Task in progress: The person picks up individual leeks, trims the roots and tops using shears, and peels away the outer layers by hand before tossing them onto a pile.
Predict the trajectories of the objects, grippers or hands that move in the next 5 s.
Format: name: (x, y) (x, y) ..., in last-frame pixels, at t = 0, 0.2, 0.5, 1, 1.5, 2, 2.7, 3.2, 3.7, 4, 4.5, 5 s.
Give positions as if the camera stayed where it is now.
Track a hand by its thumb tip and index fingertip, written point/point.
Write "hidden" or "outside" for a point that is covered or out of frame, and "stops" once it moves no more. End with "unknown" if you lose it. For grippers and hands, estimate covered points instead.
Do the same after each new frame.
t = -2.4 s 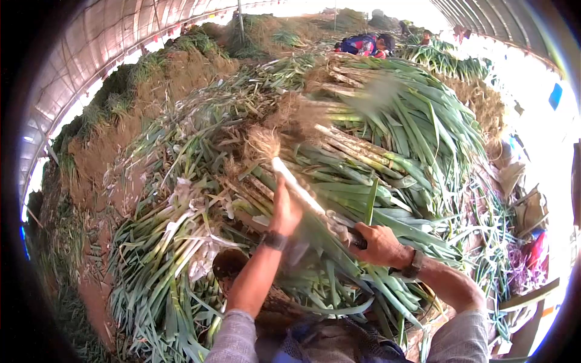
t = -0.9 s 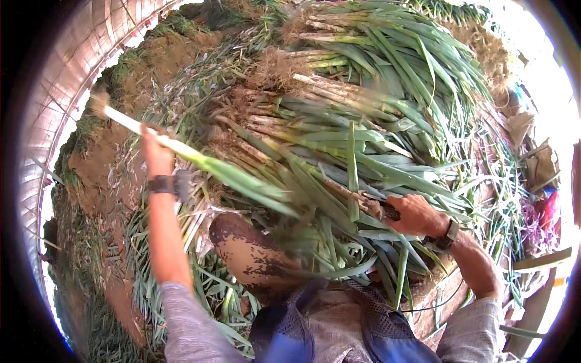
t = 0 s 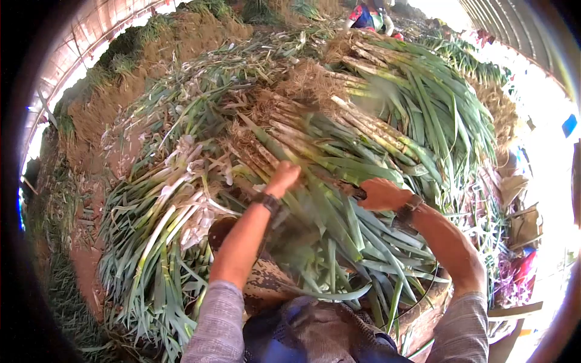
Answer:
black-handled trimming tool: (347, 189) (345, 183) (355, 194) (389, 204) (372, 230) (353, 213) (366, 217) (360, 201) (356, 209) (334, 162) (358, 213) (361, 211)
long thick leek: (309, 175) (309, 175) (313, 175) (328, 181) (349, 236) (348, 237) (337, 213) (339, 211) (343, 224) (351, 236) (346, 232) (337, 232)
left hand: (296, 165)/(299, 170) (299, 172)/(304, 175) (305, 165)/(311, 168) (319, 171)/(321, 178) (354, 254)/(358, 252) (357, 258)/(360, 256) (310, 187)/(313, 190) (317, 189)/(322, 189) (323, 206)/(326, 205) (337, 224)/(340, 225) (327, 216)/(331, 216) (308, 201)/(317, 201)
right hand: (364, 201)/(369, 193) (359, 196)/(365, 186) (366, 203)/(372, 195) (398, 220)/(403, 208) (381, 238)/(386, 227) (362, 218)/(367, 210) (374, 228)/(379, 215) (371, 210)/(374, 200) (376, 210)/(372, 205) (345, 171)/(349, 167) (372, 216)/(369, 207) (377, 214)/(377, 208)

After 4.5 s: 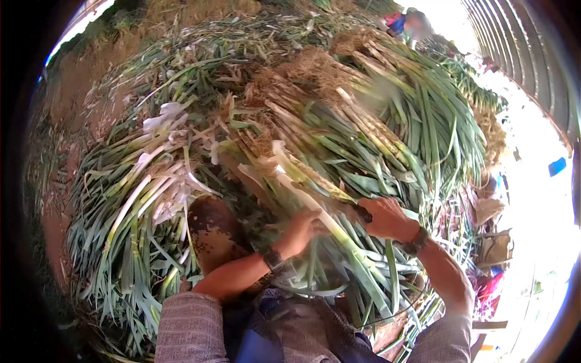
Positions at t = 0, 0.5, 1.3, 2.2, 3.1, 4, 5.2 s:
black-handled trimming tool: (350, 210) (353, 209) (380, 225) (348, 217) (336, 198) (316, 190) (320, 177)
long thick leek: (332, 227) (325, 226) (237, 175) hidden hidden hidden hidden
leek with straight white stalk: hidden hidden hidden (284, 182) (284, 178) (292, 194) (297, 194)
left hand: (317, 209)/(320, 209) (300, 190)/(310, 192) (189, 102)/(202, 110) (266, 155)/(268, 155) (277, 160)/(270, 156) (277, 167)/(272, 173) (277, 152)/(276, 155)
right hand: (364, 215)/(361, 205) (369, 213)/(369, 208) (395, 236)/(392, 231) (365, 228)/(365, 221) (348, 210)/(351, 204) (330, 197)/(332, 193) (334, 182)/(337, 178)

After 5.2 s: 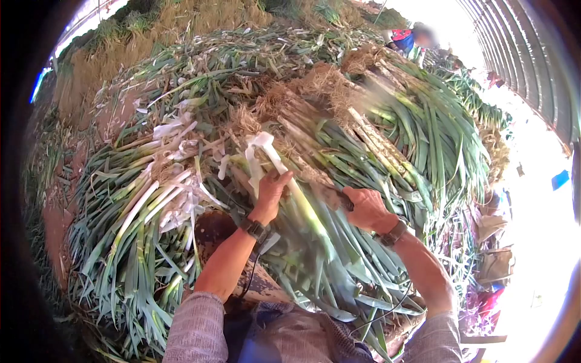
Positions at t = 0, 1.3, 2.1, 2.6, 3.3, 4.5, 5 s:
black-handled trimming tool: (331, 196) (388, 236) (381, 238) (354, 200) (406, 262) (371, 193) (389, 208)
leek with straight white stalk: (308, 211) (281, 197) (98, 132) hidden hidden hidden hidden
large leek with broad leaves: (334, 192) (334, 192) (334, 192) (334, 192) (342, 206) (366, 213) (353, 200)
left hand: (290, 170)/(289, 172) (256, 151)/(263, 159) (105, 113)/(97, 107) (319, 199)/(321, 202) (320, 174)/(321, 175) (346, 178)/(348, 181) (317, 153)/(325, 155)
right hand: (345, 202)/(347, 197) (402, 249)/(402, 244) (395, 247)/(393, 241) (371, 214)/(368, 209) (413, 272)/(415, 266) (386, 207)/(384, 197) (396, 221)/(399, 214)

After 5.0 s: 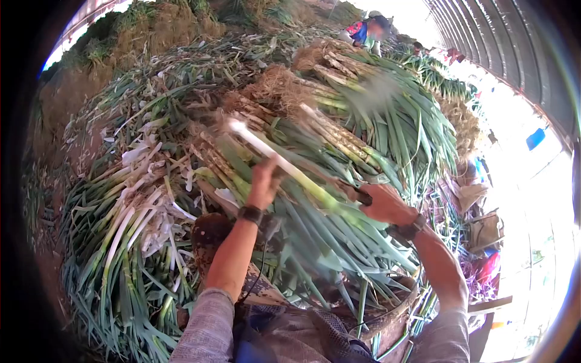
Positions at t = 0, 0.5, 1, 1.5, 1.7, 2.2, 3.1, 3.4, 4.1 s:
black-handled trimming tool: (351, 193) (362, 224) (345, 214) (334, 201) (329, 196) (304, 168) (335, 221) (345, 220) (295, 206)
large leek with broad leaves: (319, 192) (285, 188) (292, 193) (291, 193) (292, 196) (285, 199) (212, 179) (104, 149) hidden
left hand: (272, 153)/(280, 153) (245, 145)/(265, 151) (241, 154)/(269, 151) (266, 158)/(281, 162) (273, 166)/(282, 165) (279, 166)/(283, 165) (149, 135)/(157, 136) unknown
right hand: (361, 205)/(363, 197) (373, 231)/(372, 225) (357, 220)/(355, 212) (343, 208)/(345, 200) (343, 200)/(344, 192) (321, 176)/(318, 168) (355, 229)/(347, 221) (358, 235)/(356, 224) (315, 215)/(314, 209)

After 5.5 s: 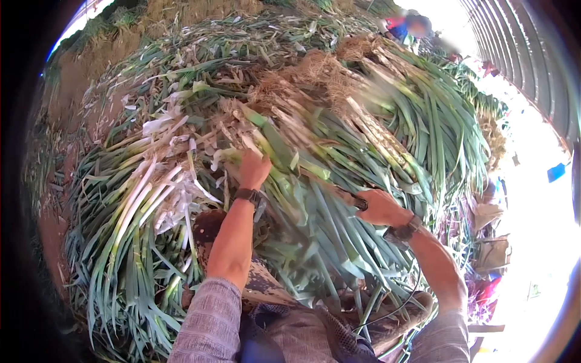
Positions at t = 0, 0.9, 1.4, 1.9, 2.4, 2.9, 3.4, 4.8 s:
black-handled trimming tool: (347, 197) (360, 196) (348, 176) (349, 177) (355, 165) (350, 172) (362, 230) (349, 230)
leek with thick pale green neck: (274, 174) (322, 192) (321, 194) (316, 197) (319, 201) (322, 202) (284, 174) hidden
left hand: (266, 152)/(252, 150) (320, 171)/(317, 167) (320, 172)/(314, 171) (315, 172)/(311, 172) (314, 176)/(316, 174) (322, 179)/(320, 180) (276, 139)/(273, 138) (236, 129)/(225, 132)
right hand: (358, 212)/(358, 197) (369, 206)/(371, 197) (360, 185)/(361, 176) (363, 187)/(363, 178) (365, 181)/(367, 170) (368, 184)/(367, 175) (381, 238)/(379, 232) (363, 239)/(363, 228)

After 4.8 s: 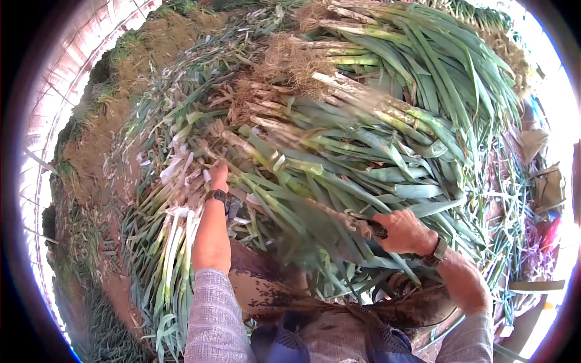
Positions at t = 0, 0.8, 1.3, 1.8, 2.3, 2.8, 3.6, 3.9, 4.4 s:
black-handled trimming tool: (360, 226) (333, 220) (342, 201) (356, 182) (367, 168) (368, 222) (365, 211) (360, 229) (369, 219)
slender curved leek: (252, 186) (259, 171) (278, 165) (299, 171) (306, 169) (240, 156) hidden hidden hidden
left hand: (226, 153)/(221, 158) (246, 142)/(254, 145) (271, 150)/(275, 143) (299, 150)/(301, 147) (309, 162)/(308, 159) (213, 95)/(221, 96) (196, 180)/(198, 180) (254, 163)/(257, 160) (265, 158)/(270, 155)
right hand: (378, 233)/(377, 219) (355, 228)/(358, 216) (361, 214)/(366, 200) (375, 196)/(382, 181) (383, 194)/(390, 181) (395, 229)/(392, 217) (388, 222)/(389, 214) (384, 230)/(382, 224) (386, 231)/(389, 217)

